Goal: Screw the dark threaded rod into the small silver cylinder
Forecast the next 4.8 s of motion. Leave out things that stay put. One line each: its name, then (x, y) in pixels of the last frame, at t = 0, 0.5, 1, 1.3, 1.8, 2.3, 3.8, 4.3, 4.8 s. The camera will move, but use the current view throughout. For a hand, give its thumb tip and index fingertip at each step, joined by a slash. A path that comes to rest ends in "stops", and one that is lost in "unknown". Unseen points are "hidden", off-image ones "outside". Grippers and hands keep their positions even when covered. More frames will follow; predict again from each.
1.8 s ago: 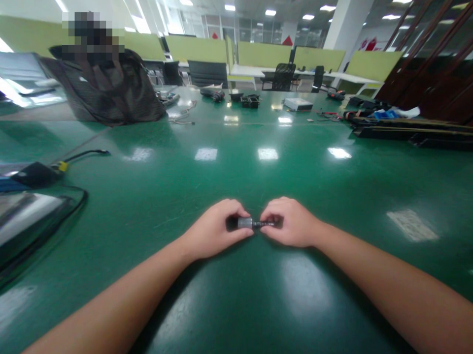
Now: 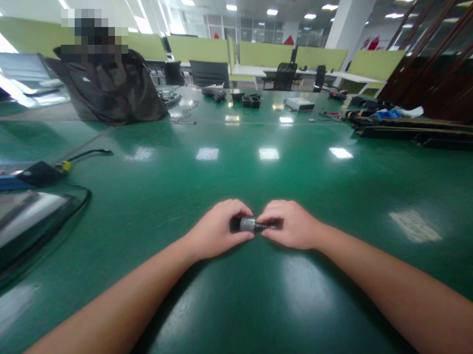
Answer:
right hand: (262, 233)/(256, 228) (262, 231)/(257, 228) (261, 231)/(255, 227) (261, 230)/(255, 227) (261, 231)/(256, 227) (261, 231)/(256, 227) (263, 232)/(261, 228) (264, 230)/(262, 228) (268, 231)/(268, 229)

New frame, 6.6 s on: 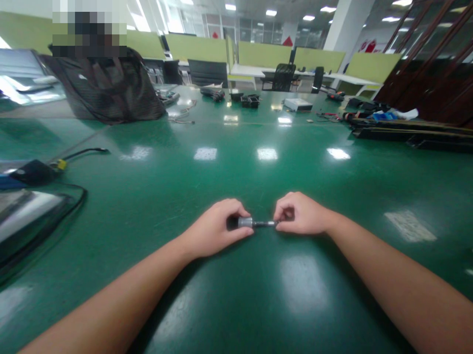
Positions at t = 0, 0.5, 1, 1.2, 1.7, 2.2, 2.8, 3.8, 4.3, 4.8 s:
right hand: (277, 229)/(277, 226) (261, 229)/(255, 223) (257, 230)/(254, 226) (258, 229)/(255, 226) (262, 229)/(258, 227) (263, 229)/(260, 227) (265, 229)/(266, 227) (279, 224)/(279, 223) (259, 229)/(255, 225) (259, 230)/(255, 227)

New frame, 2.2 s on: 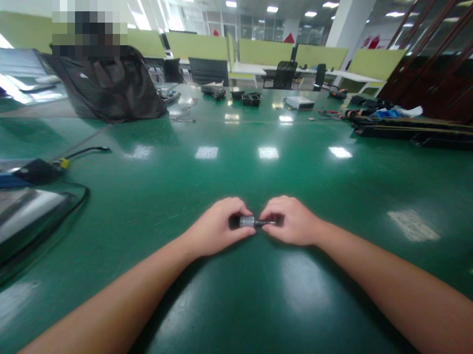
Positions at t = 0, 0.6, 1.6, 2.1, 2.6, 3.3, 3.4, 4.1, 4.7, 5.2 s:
right hand: (265, 228)/(262, 226) (267, 228)/(268, 226) (281, 224)/(281, 222) (261, 229)/(257, 224) (261, 229)/(256, 226) (264, 228)/(259, 226) (265, 228)/(260, 227) (266, 229)/(263, 226) (276, 225)/(274, 223) (280, 223)/(279, 220)

